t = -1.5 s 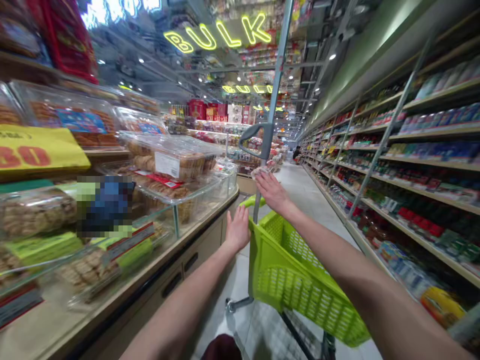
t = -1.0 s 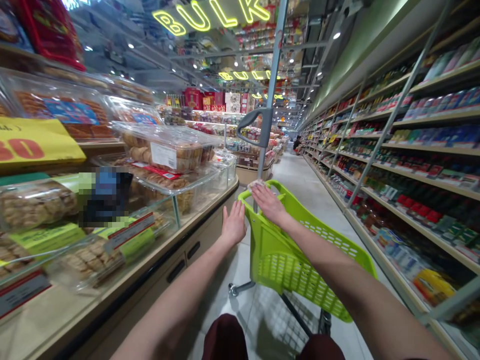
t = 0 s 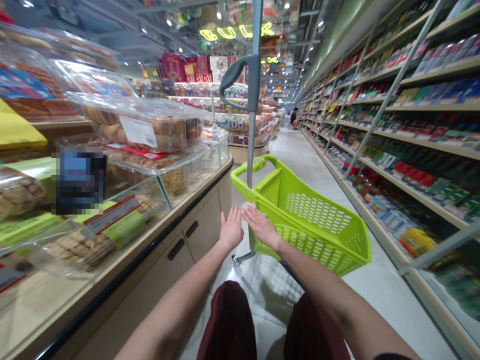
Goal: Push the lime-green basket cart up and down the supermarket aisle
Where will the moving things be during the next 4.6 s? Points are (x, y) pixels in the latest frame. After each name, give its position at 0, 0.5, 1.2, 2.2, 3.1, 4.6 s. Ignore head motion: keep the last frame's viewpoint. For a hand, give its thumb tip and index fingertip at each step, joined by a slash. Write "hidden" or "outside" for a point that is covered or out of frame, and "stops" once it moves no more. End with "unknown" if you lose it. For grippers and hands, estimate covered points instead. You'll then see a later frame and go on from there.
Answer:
crumpled white wipe: (248, 208) (256, 222) (269, 222) (296, 232) (321, 257) (335, 247)
left hand: (239, 229)/(241, 210) (245, 234)/(246, 215) (257, 240)/(259, 221) (286, 255)/(290, 234) (304, 269)/(309, 249) (310, 263)/(318, 243)
right hand: (252, 224)/(242, 216) (259, 235)/(251, 228) (273, 237)/(265, 228) (298, 248)/(290, 238) (324, 276)/(315, 262) (338, 266)/(328, 251)

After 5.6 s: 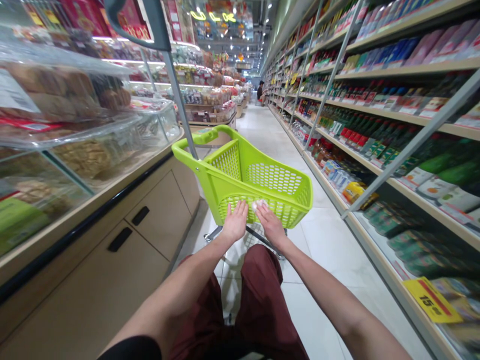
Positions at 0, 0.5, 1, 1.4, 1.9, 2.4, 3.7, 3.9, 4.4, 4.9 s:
lime-green basket cart: (246, 182) (248, 183) (250, 184) (249, 184) (250, 181) (249, 183) (257, 186) (258, 181) (251, 177) (253, 176)
crumpled white wipe: (259, 205) (249, 206) (239, 196) (222, 175) (210, 169) (201, 179) (232, 173) (237, 172) (225, 161) (230, 161)
left hand: (242, 221)/(248, 205) (233, 214)/(239, 198) (226, 209)/(230, 193) (209, 201)/(212, 182) (199, 200)/(199, 181) (192, 199)/(193, 180) (197, 175)/(195, 155) (200, 175)/(200, 156) (205, 178)/(208, 161) (215, 180)/(217, 165)
right hand: (263, 220)/(254, 211) (251, 219)/(244, 212) (241, 210)/(234, 202) (229, 191)/(218, 183) (217, 186)/(206, 178) (206, 192)/(196, 185) (241, 186)/(230, 175) (244, 182)/(236, 171) (231, 178)/(219, 169) (229, 183)/(221, 167)

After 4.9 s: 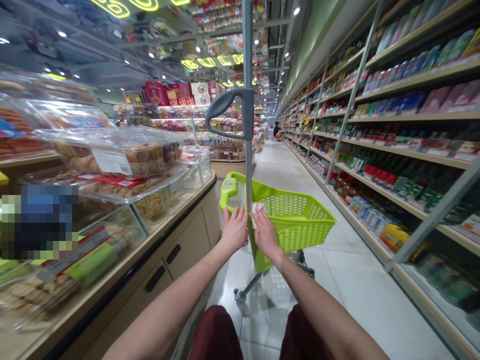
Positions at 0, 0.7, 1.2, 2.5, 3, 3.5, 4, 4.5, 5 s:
lime-green basket cart: (279, 222) (274, 218) (274, 218) (277, 220) (277, 220) (277, 220) (277, 220) (278, 221) (279, 233)
crumpled white wipe: (258, 208) (256, 225) (254, 217) (252, 221) (254, 230) (256, 236) (252, 233) (255, 206) (274, 188)
left hand: (245, 226)/(247, 211) (238, 225)/(239, 206) (236, 246)/(241, 226) (238, 251)/(238, 229) (237, 255)/(239, 234) unknown
right hand: (257, 229)/(250, 214) (261, 244)/(251, 233) (262, 234)/(251, 224) (256, 237)/(247, 229) (259, 244)/(249, 236) (262, 247)/(253, 239) (257, 245)/(248, 238) (259, 218)/(251, 206) (283, 197)/(279, 181)

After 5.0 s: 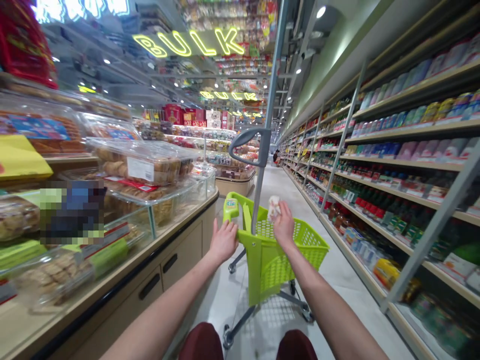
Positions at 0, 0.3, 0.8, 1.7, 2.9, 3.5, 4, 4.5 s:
lime-green basket cart: (276, 250) (274, 253) (280, 264) (281, 265) (263, 253) (258, 262) stops
crumpled white wipe: (274, 207) (261, 156) (262, 187) (263, 233) (290, 245) (297, 247) (296, 243) (281, 245)
left hand: (236, 238)/(239, 228) (239, 249)/(242, 238) (249, 254)/(249, 231) (250, 256)/(252, 242) (261, 257)/(258, 237) (254, 263)/(256, 237) (255, 270)/(259, 241) (244, 266)/(247, 236)
right hand: (281, 216)/(279, 201) (267, 175)/(255, 164) (273, 223)/(257, 216) (272, 249)/(259, 237) (303, 261)/(289, 246) (305, 265)/(292, 244) (299, 268)/(289, 246) (284, 265)/(278, 247)

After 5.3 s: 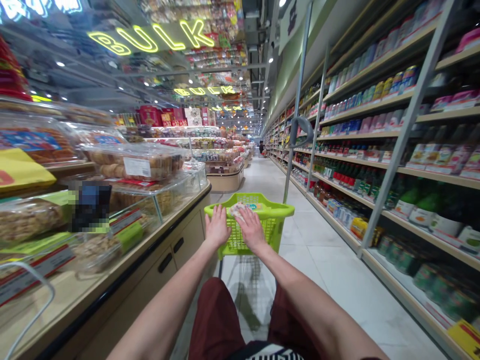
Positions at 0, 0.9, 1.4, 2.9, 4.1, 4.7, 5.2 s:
crumpled white wipe: (238, 210) (207, 209) (243, 209) (250, 211) (263, 210) (286, 208) (286, 208)
left hand: (227, 227)/(225, 209) (203, 219)/(199, 204) (235, 220)/(236, 204) (250, 221)/(247, 206) (239, 231)/(236, 211) (236, 232)/(236, 211) (235, 231)/(234, 211)
right hand: (246, 227)/(235, 218) (267, 221)/(266, 208) (273, 225)/(272, 211) (256, 221)/(251, 208) (260, 223)/(261, 209) (286, 219)/(281, 208) (288, 218)/(282, 208)

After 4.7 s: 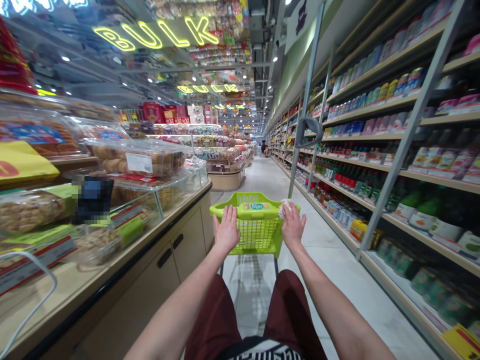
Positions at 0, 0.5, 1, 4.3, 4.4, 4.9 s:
crumpled white wipe: (286, 208) (285, 208) (268, 209) (257, 209) (258, 213) (275, 211)
left hand: (236, 230)/(236, 209) (234, 229)/(234, 209) (235, 230)/(235, 209) (258, 214)/(259, 206) unknown
right hand: (286, 218)/(281, 207) (287, 218)/(281, 207) (275, 222)/(267, 210) (268, 223)/(270, 205) (256, 229)/(258, 208) (279, 221)/(272, 208)

